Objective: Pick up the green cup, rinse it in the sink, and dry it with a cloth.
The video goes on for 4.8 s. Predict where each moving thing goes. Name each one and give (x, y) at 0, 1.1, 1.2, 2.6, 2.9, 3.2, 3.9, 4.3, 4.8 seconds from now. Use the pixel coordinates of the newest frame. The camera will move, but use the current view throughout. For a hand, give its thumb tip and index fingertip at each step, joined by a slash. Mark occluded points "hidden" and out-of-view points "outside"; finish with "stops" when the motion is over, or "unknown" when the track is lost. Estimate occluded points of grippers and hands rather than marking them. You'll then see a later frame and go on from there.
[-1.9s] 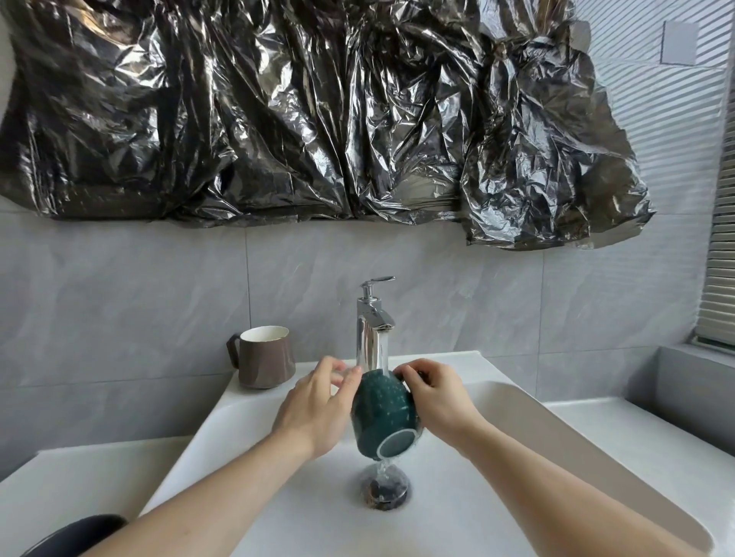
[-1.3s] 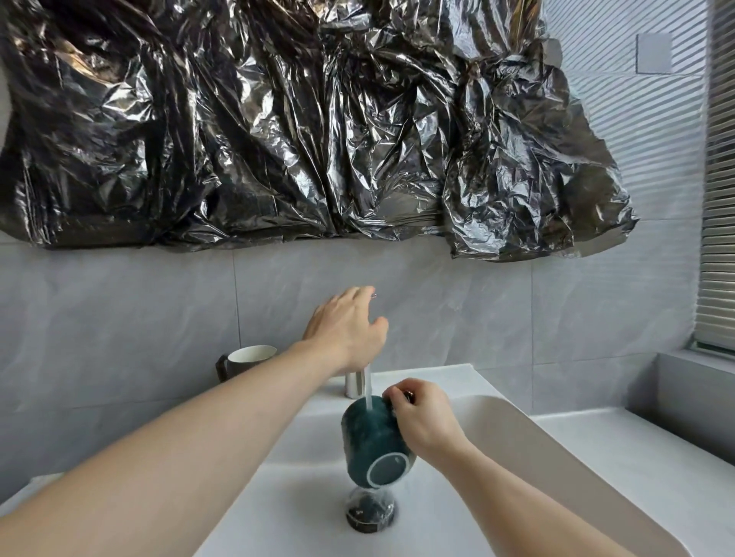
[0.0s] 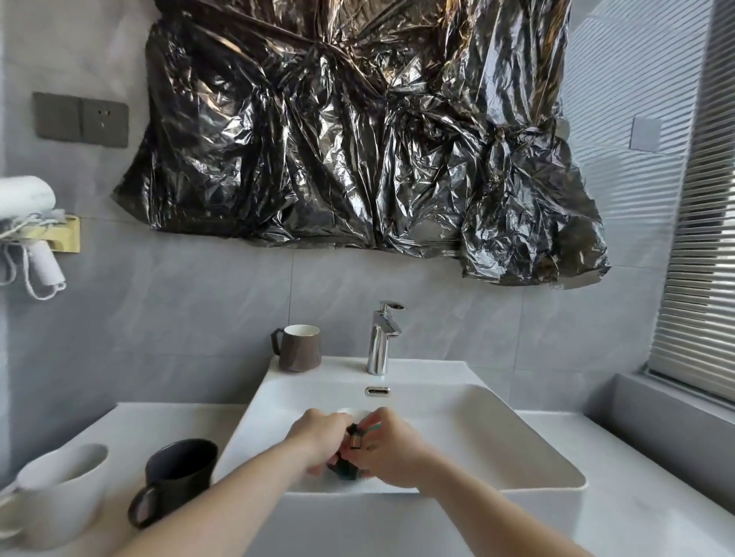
green mug: (348, 454) (335, 410) (336, 406) (346, 403) (348, 405) (374, 401) (374, 404) (381, 406) (385, 407)
gray cloth: hidden outside outside outside (442, 432) (408, 401) (395, 391) (407, 394) (419, 404)
left hand: (347, 419)/(348, 441) (333, 406)/(326, 400) (333, 412)/(328, 403) (334, 387)/(318, 409) (333, 372)/(323, 398) (344, 376)/(352, 412) (359, 385)/(367, 419) (363, 388)/(371, 423) (360, 384)/(363, 423)
right hand: (346, 451)/(362, 432) (452, 472)/(437, 471) (452, 471)/(437, 472) outside/(418, 554) (454, 438)/(427, 408) (407, 395)/(401, 365) (395, 382)/(387, 366) (406, 384)/(399, 366) (419, 388)/(411, 403)

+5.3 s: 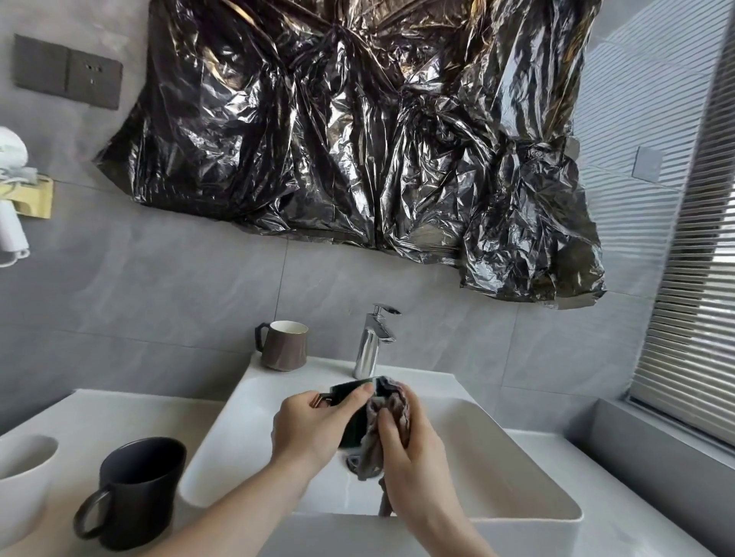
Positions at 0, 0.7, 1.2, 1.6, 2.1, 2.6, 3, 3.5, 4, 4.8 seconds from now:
green mug: (358, 413) (366, 413) outside outside outside outside outside outside outside outside
gray cloth: (384, 425) (408, 408) outside outside outside outside outside outside outside outside
left hand: (369, 385)/(335, 427) (373, 378)/(349, 417) (376, 549)/outside outside outside outside outside outside outside outside
right hand: (384, 412)/(378, 389) (408, 390)/(397, 376) outside/(400, 556) outside outside outside outside outside outside outside

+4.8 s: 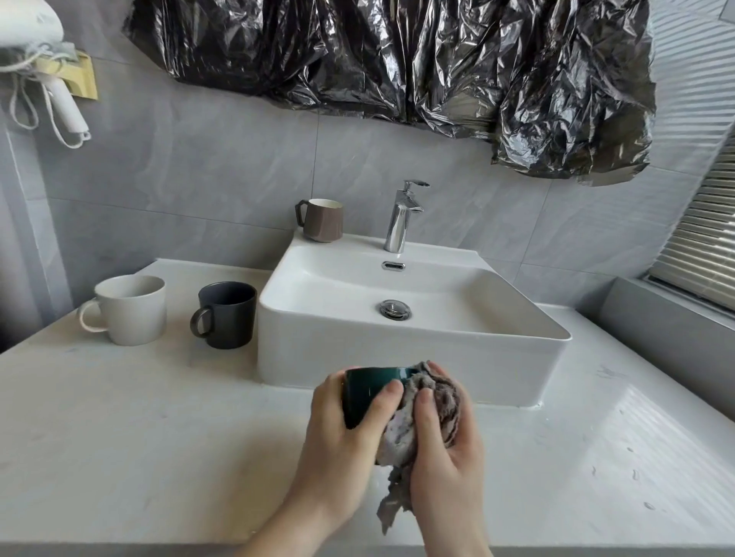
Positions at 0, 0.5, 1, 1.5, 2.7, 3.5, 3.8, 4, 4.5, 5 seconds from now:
green mug: (373, 402) (364, 396) (376, 403) (387, 406) (364, 386) (384, 418) (404, 433) (380, 419) (369, 421) (360, 404)
gray cloth: (413, 421) (398, 416) (417, 421) (426, 427) (398, 404) (442, 443) (447, 432) (438, 451) (402, 437) (400, 435)
left hand: (389, 383)/(379, 377) (367, 362)/(376, 359) (371, 366)/(380, 362) (401, 400)/(380, 367) (350, 356)/(408, 359) (404, 433)/(378, 375) (423, 489)/(399, 386) (402, 475)/(381, 379) (377, 462)/(386, 379) (370, 441)/(365, 368)
right hand: (422, 392)/(424, 364) (406, 394)/(402, 354) (416, 374)/(401, 367) (442, 386)/(420, 387) (406, 407)/(411, 350) (438, 395)/(416, 404) (435, 384)/(413, 380) (432, 403)/(410, 398) (398, 429)/(393, 444) (400, 419)/(399, 444)

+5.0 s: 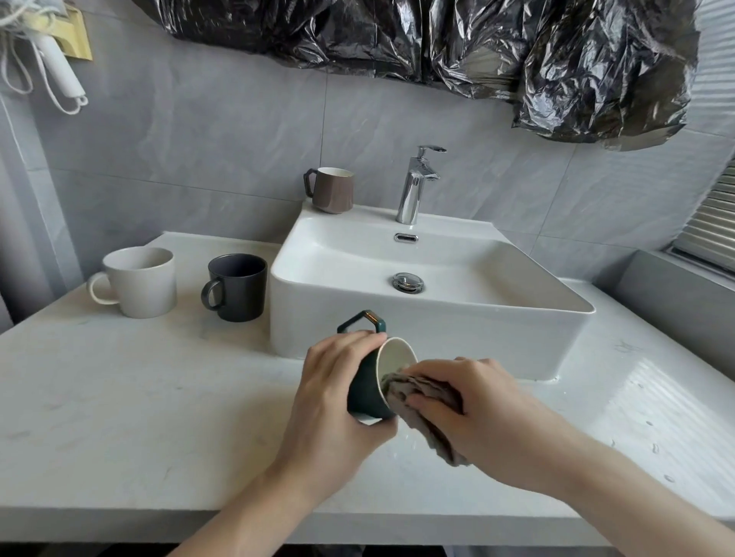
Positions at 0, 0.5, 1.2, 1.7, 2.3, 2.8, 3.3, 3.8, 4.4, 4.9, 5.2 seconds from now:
green mug: (378, 377) (370, 378) (367, 377) (360, 374) (356, 375) (363, 375) (350, 363) (327, 332) (401, 387) (396, 396) (384, 378)
gray cloth: (421, 408) (404, 410) (398, 345) (404, 372) (400, 359) (411, 377) (394, 378) (367, 368) (470, 380) (445, 387) (429, 371)
left hand: (388, 413)/(383, 340) (394, 405)/(378, 334) (397, 409)/(387, 341) (386, 377)/(372, 337) (358, 359)/(358, 344) (365, 371)/(357, 341) (358, 353)/(349, 338) (321, 315)/(372, 331) (435, 430)/(396, 337) (419, 449)/(415, 345) (398, 424)/(400, 328)
right hand: (421, 392)/(420, 416) (394, 384)/(405, 421) (397, 347)/(377, 323) (403, 386)/(411, 337) (404, 371)/(387, 315) (404, 369)/(382, 358) (380, 380)/(382, 336) (371, 408)/(374, 338) (448, 365)/(417, 328) (460, 424)/(425, 343) (443, 404)/(397, 353)

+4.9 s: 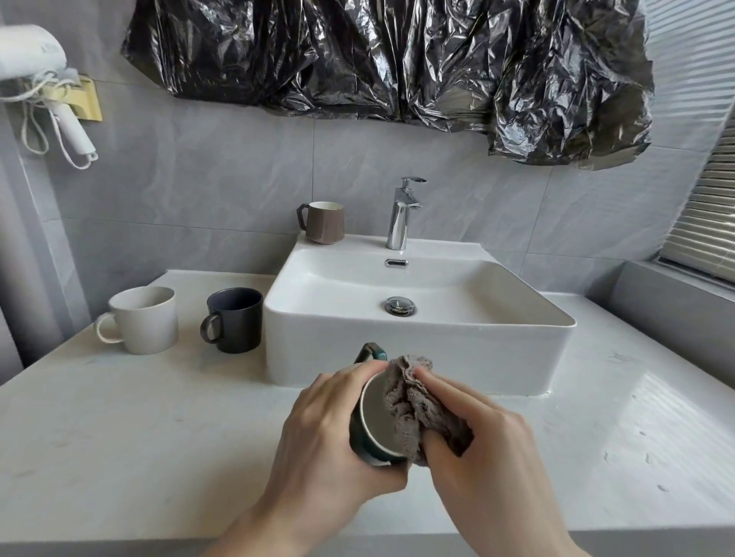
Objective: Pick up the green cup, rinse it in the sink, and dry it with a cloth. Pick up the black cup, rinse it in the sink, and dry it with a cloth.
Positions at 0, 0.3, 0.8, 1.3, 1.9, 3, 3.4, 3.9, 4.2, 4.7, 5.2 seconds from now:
green mug: (379, 416) (368, 400) (360, 384) (375, 331) (373, 247) (377, 229) (376, 226) (368, 226) stops
black mug: (234, 319) (234, 319) (234, 319) (234, 319) (234, 319) (234, 319) (234, 319) (234, 319) (234, 319) (238, 320) (221, 261)
gray cloth: (418, 404) (403, 390) (402, 426) (559, 410) hidden hidden hidden hidden (549, 385) hidden hidden
left hand: (403, 467)/(394, 366) (385, 444)/(381, 351) (361, 423)/(366, 339) (410, 365)/(373, 290) (396, 251)/(363, 219) (391, 230)/(360, 210) (380, 229)/(362, 209) (332, 253)/(325, 227) (221, 311)/(220, 290) (214, 322)/(219, 339) (194, 247)/(191, 265)
right hand: (439, 440)/(402, 364) (420, 421)/(377, 375) (434, 433)/(378, 428) (587, 420)/(540, 400) (466, 293)/(455, 276) (431, 299)/(431, 297) (431, 300)/(430, 298) (426, 295)/(423, 305) (359, 296)/(390, 333) stops

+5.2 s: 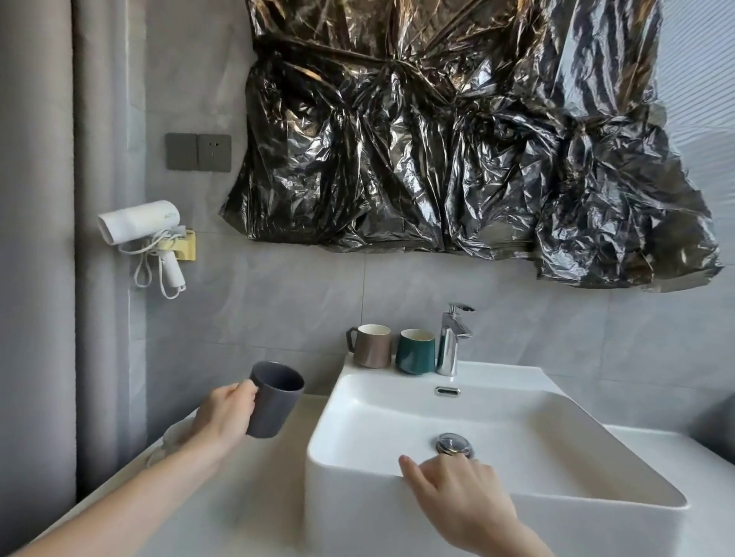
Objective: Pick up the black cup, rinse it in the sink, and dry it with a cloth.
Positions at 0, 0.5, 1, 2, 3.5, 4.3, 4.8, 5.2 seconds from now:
black mug: (272, 400) (428, 393) (457, 394) (456, 388) (452, 397) (456, 402) (462, 399) (462, 397)
left hand: (250, 386)/(244, 405) (402, 366)/(395, 370) (434, 377)/(426, 376) (428, 376)/(425, 392) (428, 374)/(416, 387) (429, 378)/(421, 394) (435, 390)/(439, 407) (435, 396)/(441, 407)
right hand: (403, 449)/(444, 496) (441, 414)/(435, 445) (484, 313)/(486, 307) (490, 382)/(487, 356) (443, 417)/(462, 388) (448, 416)/(472, 393) (461, 415)/(478, 386) (461, 417)/(479, 386)

